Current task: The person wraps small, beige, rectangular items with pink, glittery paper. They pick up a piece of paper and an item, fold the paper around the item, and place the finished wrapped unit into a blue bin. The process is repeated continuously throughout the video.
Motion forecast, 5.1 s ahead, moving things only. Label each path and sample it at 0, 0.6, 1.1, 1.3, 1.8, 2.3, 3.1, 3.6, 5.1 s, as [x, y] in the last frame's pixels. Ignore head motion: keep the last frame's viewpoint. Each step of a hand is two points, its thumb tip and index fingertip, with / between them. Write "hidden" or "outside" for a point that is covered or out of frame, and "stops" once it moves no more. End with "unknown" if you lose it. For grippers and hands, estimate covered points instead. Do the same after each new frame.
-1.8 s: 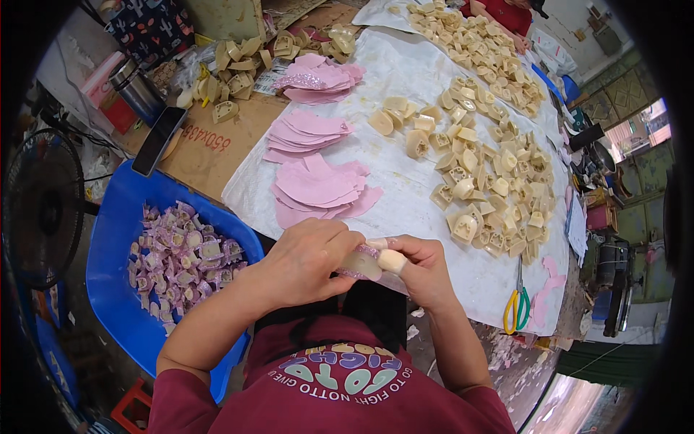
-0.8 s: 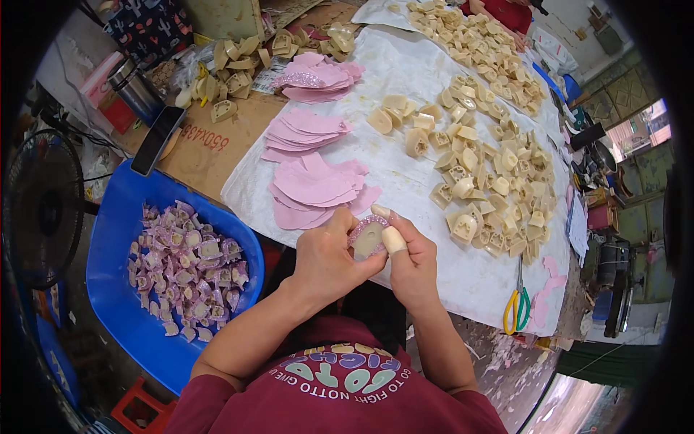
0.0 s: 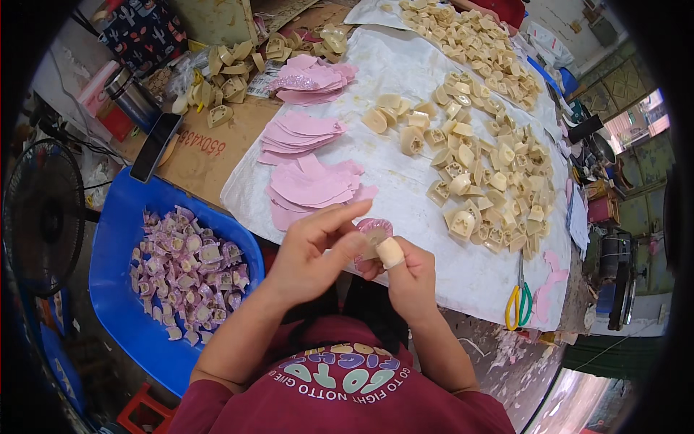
beige block wrapped in pink glitter paper: [372, 238] [369, 247] [360, 250] [362, 238] [335, 266] hidden hidden hidden hidden
pink glitter paper strip: hidden hidden hidden hidden hidden hidden hidden [282, 218] [345, 215]
pink glitter paper strip: hidden hidden hidden hidden hidden hidden [381, 160] [349, 154] hidden
left hand: [360, 244]/[371, 208] [369, 257]/[370, 233] [369, 264]/[362, 248] [363, 252]/[361, 243] [338, 277]/[341, 265] [206, 252]/[187, 224] [322, 222]/[314, 200] [286, 221]/[296, 223] [328, 200]/[347, 195]
right hand: [379, 246]/[365, 253] [400, 234]/[387, 249] [379, 247]/[379, 220] [390, 245]/[389, 208] [348, 274]/[336, 244] [329, 199]/[328, 187] [388, 164]/[381, 161] [370, 175]/[369, 166] [457, 239]/[465, 217]

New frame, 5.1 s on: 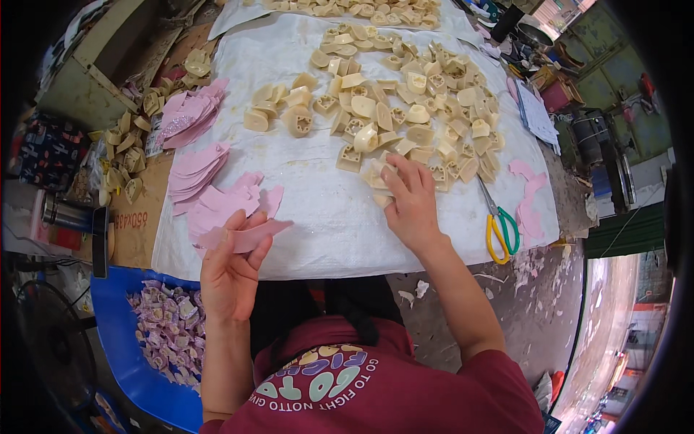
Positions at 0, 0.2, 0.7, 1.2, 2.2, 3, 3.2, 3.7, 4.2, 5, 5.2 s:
pink glitter paper strip: [248, 234] [248, 229] [307, 181] [283, 195] [228, 243] [221, 255] [234, 250] [254, 263] [270, 274] [266, 267] [264, 265]
beige plastic heel block: [378, 176] [368, 177] [317, 209] [294, 239] [261, 268] [257, 271] [257, 259] [270, 256] [275, 273] [273, 256] [269, 263]
beige plastic heel block: hidden hidden [323, 200] [329, 152] [310, 180] stops
left hand: [223, 230]/[244, 214] [228, 225]/[249, 204] [292, 174]/[319, 168] [261, 195]/[291, 184] [210, 241]/[226, 213] [215, 259]/[237, 224] [224, 257]/[242, 235] [258, 265]/[270, 244] [269, 271]/[266, 269] [255, 255]/[258, 249] [268, 285]/[263, 274]
right hand: [391, 197]/[386, 171] [368, 192]/[371, 164] [326, 220]/[330, 202] [337, 170]/[335, 142] [277, 271]/[264, 244] [273, 276]/[262, 256] [277, 264]/[266, 247] [290, 266]/[284, 253] [287, 274]/[279, 259] [276, 265]/[288, 249] [283, 277]/[284, 249]

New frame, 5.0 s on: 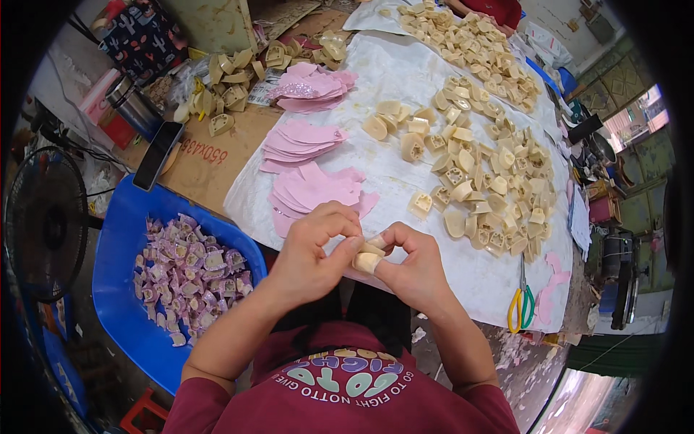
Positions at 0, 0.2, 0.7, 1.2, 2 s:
pink glitter paper strip: [359, 259] [360, 257] [384, 271] [367, 265] [363, 250]
beige plastic heel block: [369, 252] [368, 257] [371, 291] [364, 251] [365, 259]
left hand: [354, 244]/[359, 240] [358, 275]/[360, 264] [351, 303]/[360, 297] [349, 269]/[359, 261] [354, 263]/[358, 257]
right hand: [362, 261]/[377, 251] [368, 273]/[381, 250] [405, 276]/[392, 263] [381, 275]/[373, 246] [368, 273]/[379, 259]

